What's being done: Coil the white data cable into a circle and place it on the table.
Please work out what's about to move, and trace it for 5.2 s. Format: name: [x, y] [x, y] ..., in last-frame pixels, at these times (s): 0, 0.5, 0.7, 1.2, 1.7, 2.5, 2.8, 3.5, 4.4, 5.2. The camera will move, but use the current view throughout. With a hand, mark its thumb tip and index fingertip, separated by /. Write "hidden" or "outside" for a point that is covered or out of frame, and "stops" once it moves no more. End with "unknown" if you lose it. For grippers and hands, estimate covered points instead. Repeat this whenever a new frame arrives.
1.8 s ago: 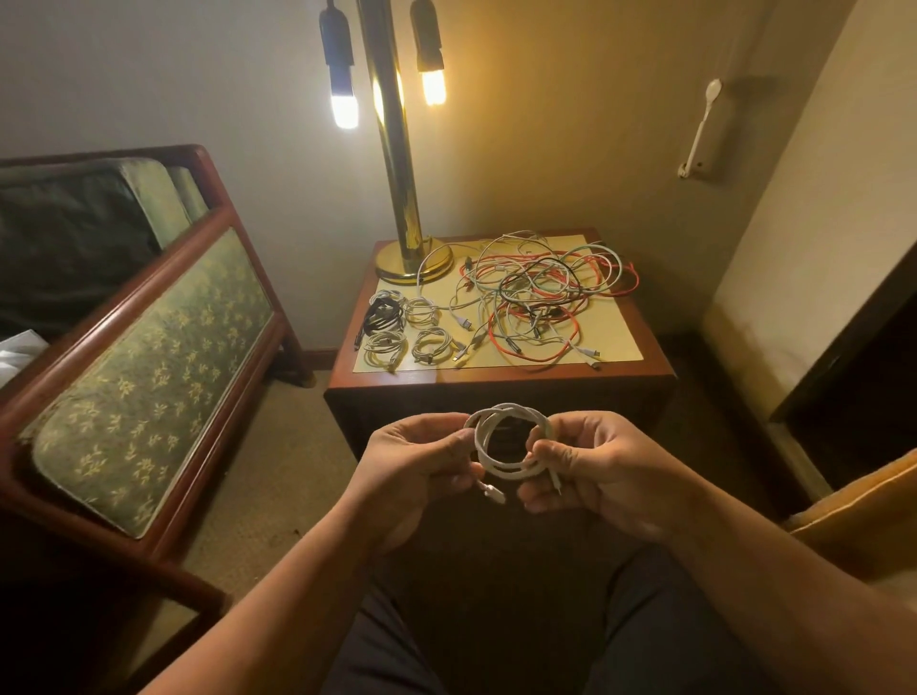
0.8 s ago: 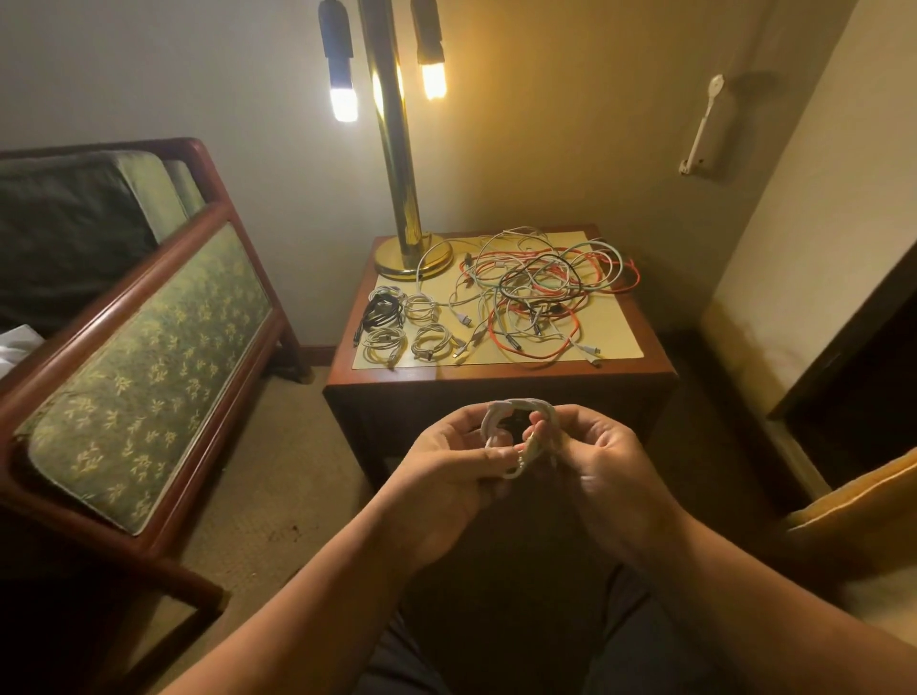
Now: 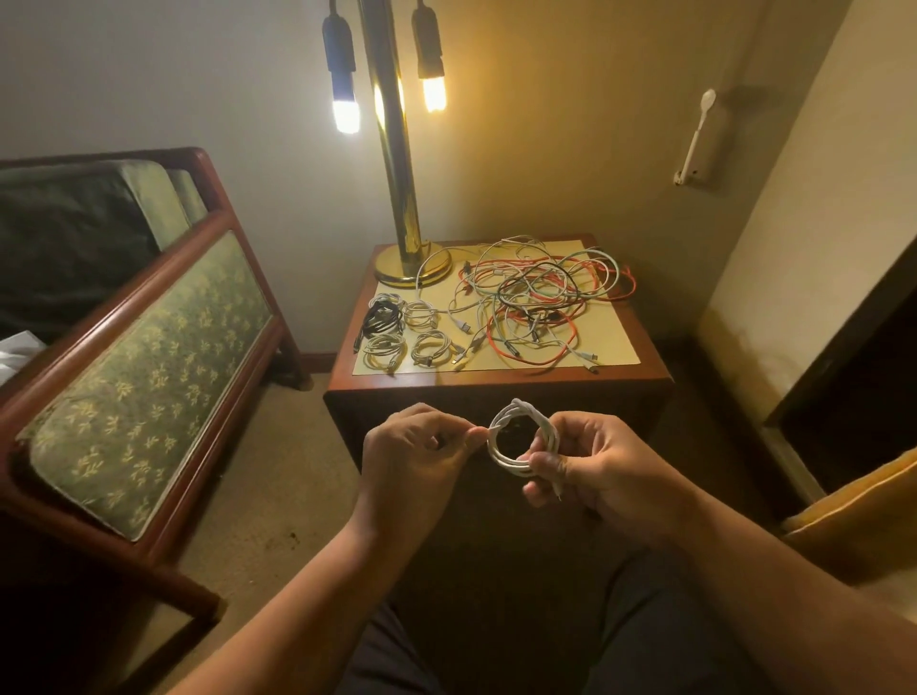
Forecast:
white data cable: [521, 437] [516, 448] [523, 454] [527, 441] [525, 448] [504, 428] [476, 409] [466, 348] [444, 279] hidden
left hand: [484, 437]/[476, 428] [505, 451]/[506, 452] [516, 457]/[518, 455] [525, 454]/[535, 462] [526, 466]/[527, 465] [488, 421]/[504, 437] [459, 400]/[473, 407] [462, 353]/[449, 347] [435, 272]/[426, 276] [429, 269]/[424, 269]
right hand: [533, 461]/[527, 458] [519, 481]/[517, 475] [529, 472]/[531, 469] [547, 435]/[527, 430] [538, 446]/[528, 451] [564, 418]/[559, 395] [587, 403]/[584, 394] [542, 340]/[563, 322] [539, 330]/[561, 319] [538, 332]/[560, 320]

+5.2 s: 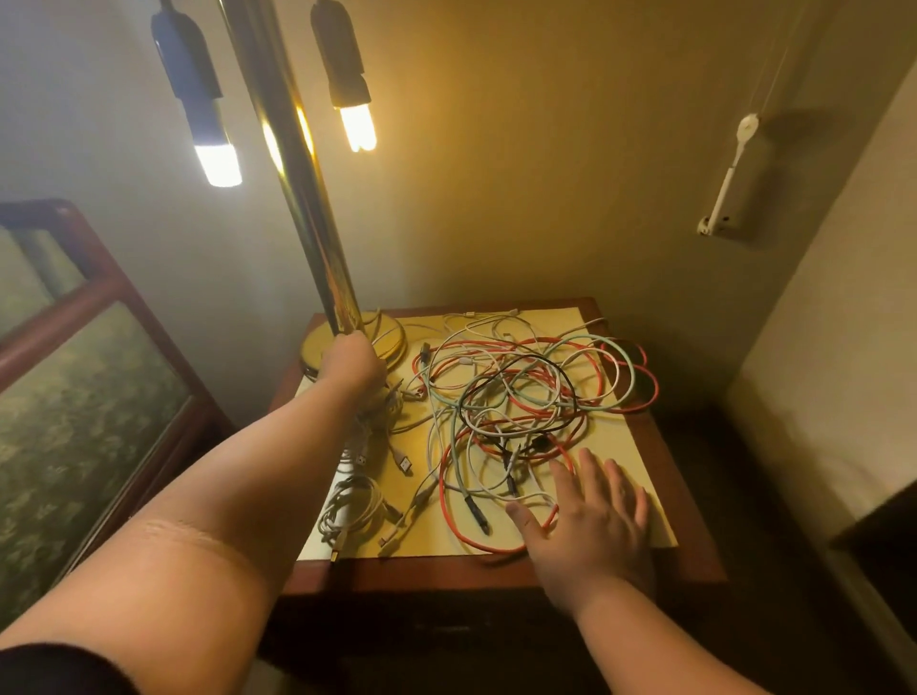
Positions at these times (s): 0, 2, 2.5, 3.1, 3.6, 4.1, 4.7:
white data cable: hidden [442, 205] [412, 322] outside outside outside outside
right hand: [514, 496]/[551, 456] [388, 422]/[430, 364] [505, 290]/[489, 282] [508, 669]/[519, 566] outside unknown

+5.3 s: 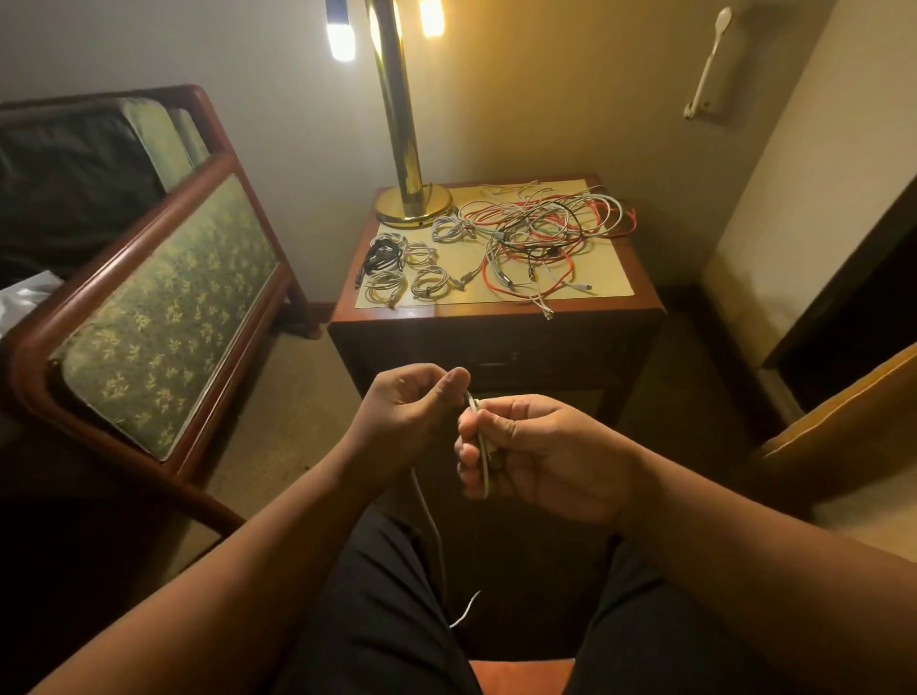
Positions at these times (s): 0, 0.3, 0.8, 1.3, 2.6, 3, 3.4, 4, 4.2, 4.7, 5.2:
white data cable: [480, 437] [499, 423] [519, 409] [491, 401] [533, 388] [550, 392] [512, 415] [492, 417] [502, 424] [503, 421] [505, 417]
left hand: [460, 375]/[461, 407] [498, 409]/[512, 451] [509, 414]/[512, 448] [480, 374]/[491, 375] [517, 416]/[537, 449] [531, 416]/[534, 448] [483, 375]/[501, 382] [468, 364]/[473, 356] [479, 382]/[484, 380] [495, 400]/[493, 377] [497, 406]/[508, 366]
right hand: [473, 418]/[453, 436] [500, 387]/[472, 396] [520, 402]/[507, 424] [498, 399]/[483, 415] [537, 334]/[512, 346] [541, 371]/[528, 391] [501, 412]/[481, 434] [508, 385]/[504, 415] [510, 387]/[515, 424] [510, 383]/[505, 412] [512, 388]/[513, 413]

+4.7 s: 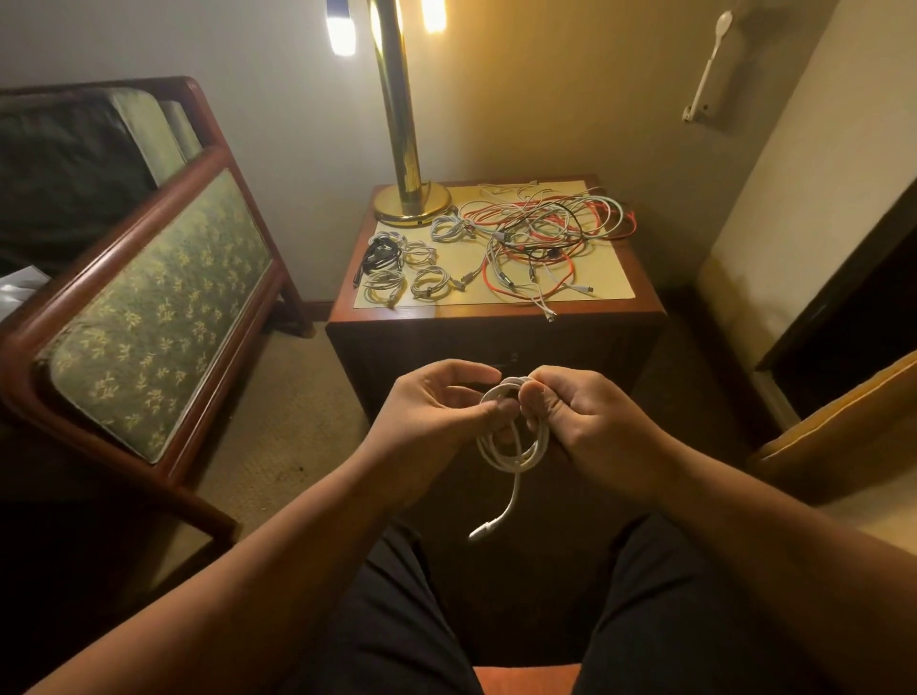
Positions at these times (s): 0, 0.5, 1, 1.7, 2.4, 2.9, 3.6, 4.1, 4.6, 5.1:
white data cable: [513, 427] [514, 423] [517, 417] [514, 411] [513, 396] [517, 378] [503, 385] [456, 268] [453, 239] [448, 253]
left hand: [506, 407]/[501, 382] [510, 414]/[516, 372] [477, 398]/[486, 386] [496, 406]/[495, 405] [507, 384]/[497, 373] [482, 383]/[481, 353] [484, 396]/[483, 376] [439, 275]/[434, 263] [435, 232]/[442, 232] [462, 194]/[450, 200]
right hand: [519, 389]/[515, 418] [521, 393]/[522, 419] [539, 412]/[535, 423] [530, 402]/[517, 416] [540, 391]/[522, 400] [543, 386]/[530, 370] [534, 367]/[523, 391] [548, 273]/[569, 254] [544, 267]/[569, 245] [544, 262]/[571, 242]

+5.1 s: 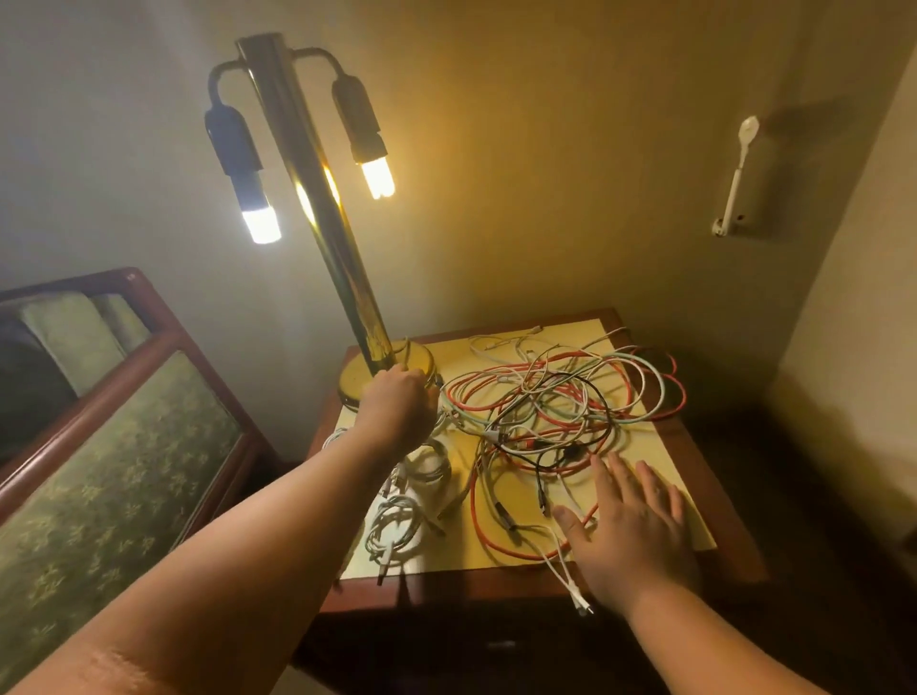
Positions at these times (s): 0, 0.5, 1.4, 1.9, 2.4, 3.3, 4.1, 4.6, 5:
off-white data cable: hidden hidden [612, 258] [607, 408] outside outside outside outside hidden
left hand: [436, 384]/[423, 387] [487, 392]/[485, 391] [495, 266]/[500, 272] unknown
right hand: [559, 496]/[597, 445] [558, 492]/[590, 460] [565, 489]/[604, 444] [607, 472]/[612, 414] outside outside outside outside unknown

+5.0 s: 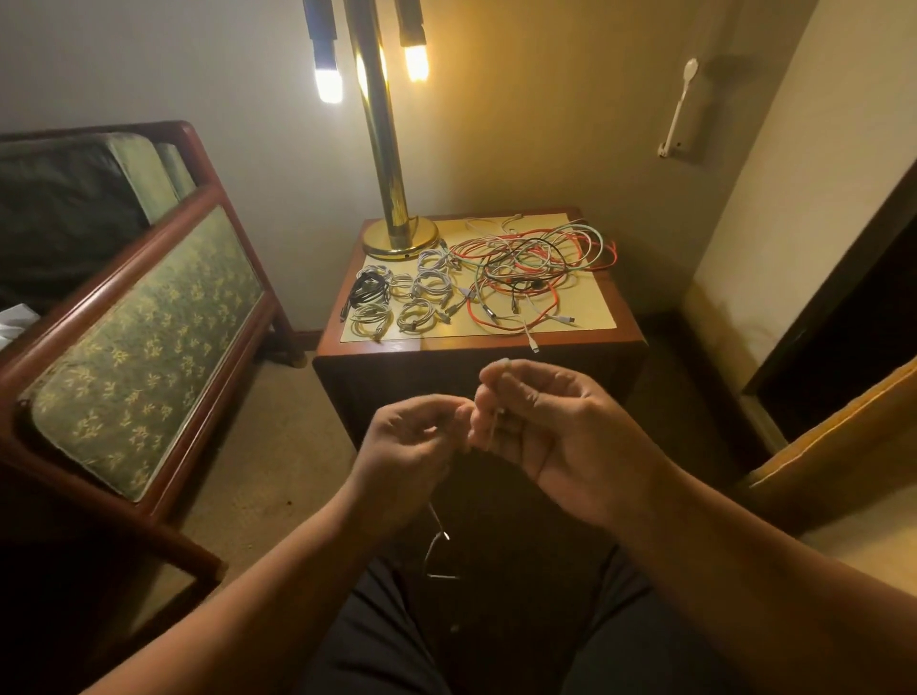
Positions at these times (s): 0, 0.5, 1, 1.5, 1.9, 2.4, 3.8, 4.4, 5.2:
off-white data cable: [487, 426] [518, 438] [485, 423] [533, 440] [484, 456] [540, 429] [515, 461] [494, 460] [491, 442]
left hand: [477, 421]/[484, 420] [522, 451]/[524, 478] [473, 406]/[484, 428] [541, 479]/[527, 508] [462, 395]/[465, 427] [528, 458]/[531, 502] [491, 432]/[505, 424] [479, 410]/[491, 409] [480, 427]/[482, 405]
right hand: [497, 387]/[476, 382] [520, 393]/[502, 400] [488, 433]/[468, 444] [529, 405]/[513, 413] [482, 438]/[458, 461] [543, 390]/[524, 395] [512, 423]/[499, 456] [511, 427]/[498, 446] [514, 427]/[501, 436]

